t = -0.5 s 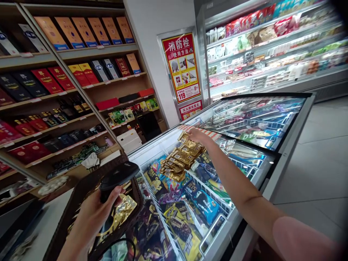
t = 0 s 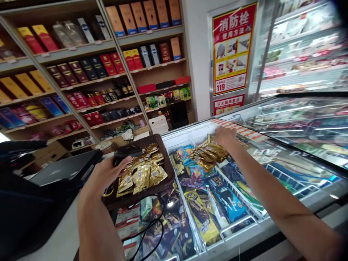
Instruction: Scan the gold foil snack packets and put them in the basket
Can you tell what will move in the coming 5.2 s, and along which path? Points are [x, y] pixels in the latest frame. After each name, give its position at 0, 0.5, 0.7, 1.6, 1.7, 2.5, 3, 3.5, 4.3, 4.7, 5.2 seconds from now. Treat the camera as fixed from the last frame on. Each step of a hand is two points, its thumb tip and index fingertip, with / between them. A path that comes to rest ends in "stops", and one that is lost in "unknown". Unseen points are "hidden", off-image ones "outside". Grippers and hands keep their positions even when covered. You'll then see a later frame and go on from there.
black barcode scanner: [125, 154] [108, 156] [109, 154] [171, 151] [172, 150] [169, 149] [152, 150] [116, 162] [142, 148] [159, 151] [160, 153]
gold foil snack packet: hidden [141, 178] [141, 175] [208, 144] [209, 145] [230, 133] hidden hidden hidden hidden hidden
gold foil snack packet: hidden hidden hidden hidden hidden hidden hidden [143, 175] [185, 149] [195, 144] [203, 137]
left hand: [132, 159]/[126, 167] [115, 159]/[114, 168] [115, 158]/[115, 167] [176, 158]/[170, 163] [175, 158]/[170, 162] [173, 157]/[168, 163] [156, 156]/[151, 162] [121, 168]/[116, 178] [146, 156]/[143, 161] [165, 158]/[161, 161] [163, 160]/[160, 163]
right hand: [218, 136]/[218, 135] [133, 168]/[145, 163] [138, 169]/[143, 163] [201, 130]/[202, 133] [201, 130]/[202, 133] [228, 122]/[228, 121] unknown

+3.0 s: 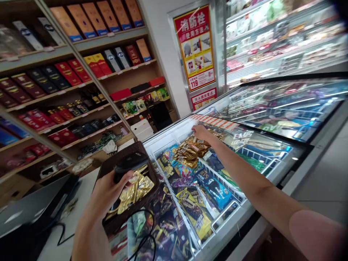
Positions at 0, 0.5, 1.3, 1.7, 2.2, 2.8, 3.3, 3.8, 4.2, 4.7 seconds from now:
black barcode scanner: [127, 166] [84, 191] [114, 168] [136, 166] [137, 167] [125, 170] [81, 189] [69, 195] [77, 185] hidden
gold foil snack packet: hidden [126, 193] [165, 155] [174, 148] [181, 139] hidden hidden hidden hidden hidden
gold foil snack packet: hidden hidden hidden hidden hidden hidden [93, 221] [93, 226] [124, 179] [178, 150]
left hand: [132, 172]/[130, 179] [91, 197]/[89, 209] [118, 177]/[119, 181] [141, 172]/[141, 174] [140, 174]/[140, 177] [130, 175]/[129, 181] [89, 196]/[92, 200] [73, 202]/[83, 204] [84, 191]/[92, 192] unknown

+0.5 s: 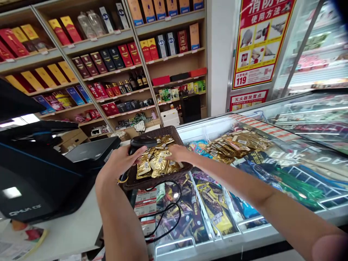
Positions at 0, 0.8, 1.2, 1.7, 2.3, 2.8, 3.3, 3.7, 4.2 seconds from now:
black barcode scanner: [140, 144] [165, 133] [181, 138] [181, 140] [169, 139] [139, 141] [134, 141] [139, 136] hidden
gold foil snack packet: [160, 160] [204, 139] [216, 135] [224, 128] hidden hidden hidden hidden hidden
gold foil snack packet: hidden hidden hidden hidden hidden [144, 168] [140, 171] [177, 142] [231, 134]
left hand: [146, 149]/[140, 159] [170, 140]/[165, 146] [188, 144]/[182, 147] [185, 146]/[180, 150] [175, 144]/[169, 150] [145, 147]/[142, 153] [138, 146]/[138, 153] [146, 141]/[145, 147] unknown
right hand: [166, 160]/[170, 153] [204, 134]/[203, 127] [216, 130]/[214, 125] [226, 124]/[225, 118] [248, 131]/[246, 129] [175, 150]/[174, 150] [145, 172]/[146, 158] [180, 134]/[182, 132] [212, 121]/[217, 129]

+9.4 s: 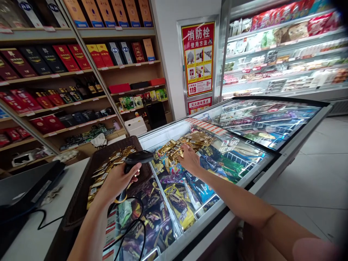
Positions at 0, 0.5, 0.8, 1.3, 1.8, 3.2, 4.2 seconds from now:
black barcode scanner: [136, 159] [103, 163] [92, 168] [113, 162] [140, 160] [90, 168] [120, 158]
gold foil snack packet: hidden [116, 189] [110, 188] [140, 163] [170, 152] hidden hidden
gold foil snack packet: hidden hidden hidden hidden hidden [123, 167] [168, 147]
left hand: [142, 165]/[138, 172] [111, 166]/[110, 173] [101, 169]/[102, 177] [119, 165]/[120, 169] [145, 167]/[142, 173] [96, 175]/[95, 182] [126, 164]/[125, 169]
right hand: [180, 155]/[181, 149] [155, 159]/[158, 160] [127, 187]/[117, 179] [146, 154]/[153, 157] [171, 147]/[179, 152] [132, 167]/[132, 166] [170, 149]/[171, 143]

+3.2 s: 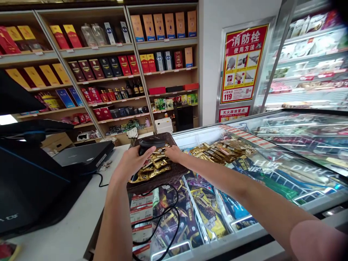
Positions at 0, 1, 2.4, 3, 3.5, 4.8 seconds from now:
black barcode scanner: [149, 144] [172, 141] [181, 147] [168, 145] [135, 146] [144, 143]
gold foil snack packet: [160, 154] [208, 144] [237, 167] hidden hidden hidden
left hand: [154, 150]/[149, 157] [178, 147]/[172, 153] [187, 153]/[180, 158] [174, 152]/[167, 157] [142, 148]/[138, 155] [151, 146]/[147, 154]
right hand: [168, 156]/[167, 155] [210, 146]/[212, 140] [240, 161]/[239, 151] [229, 152]/[230, 148] [165, 150]/[164, 148] [168, 148]/[171, 149]

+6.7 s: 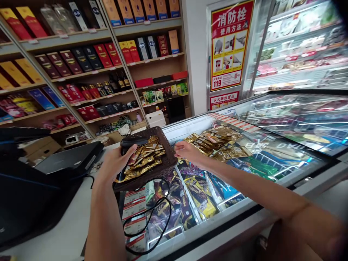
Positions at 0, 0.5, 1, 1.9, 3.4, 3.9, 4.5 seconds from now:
black barcode scanner: [130, 143] [122, 143] [124, 143] [148, 142] [135, 141] [121, 143] [133, 142]
gold foil snack packet: hidden [145, 157] [150, 156] [178, 140] [189, 150] hidden hidden
gold foil snack packet: hidden hidden hidden hidden hidden [141, 151] [164, 140]
left hand: [138, 148]/[134, 154] [126, 147]/[126, 153] [131, 146]/[129, 153] [153, 150]/[150, 156] [142, 147]/[138, 154] [127, 148]/[127, 154] [136, 147]/[136, 153]
right hand: [177, 152]/[175, 147] [148, 161]/[147, 160] [153, 157]/[152, 154] [181, 134]/[184, 139] [195, 149]/[193, 145] [149, 152]/[139, 152] [162, 140]/[166, 136]

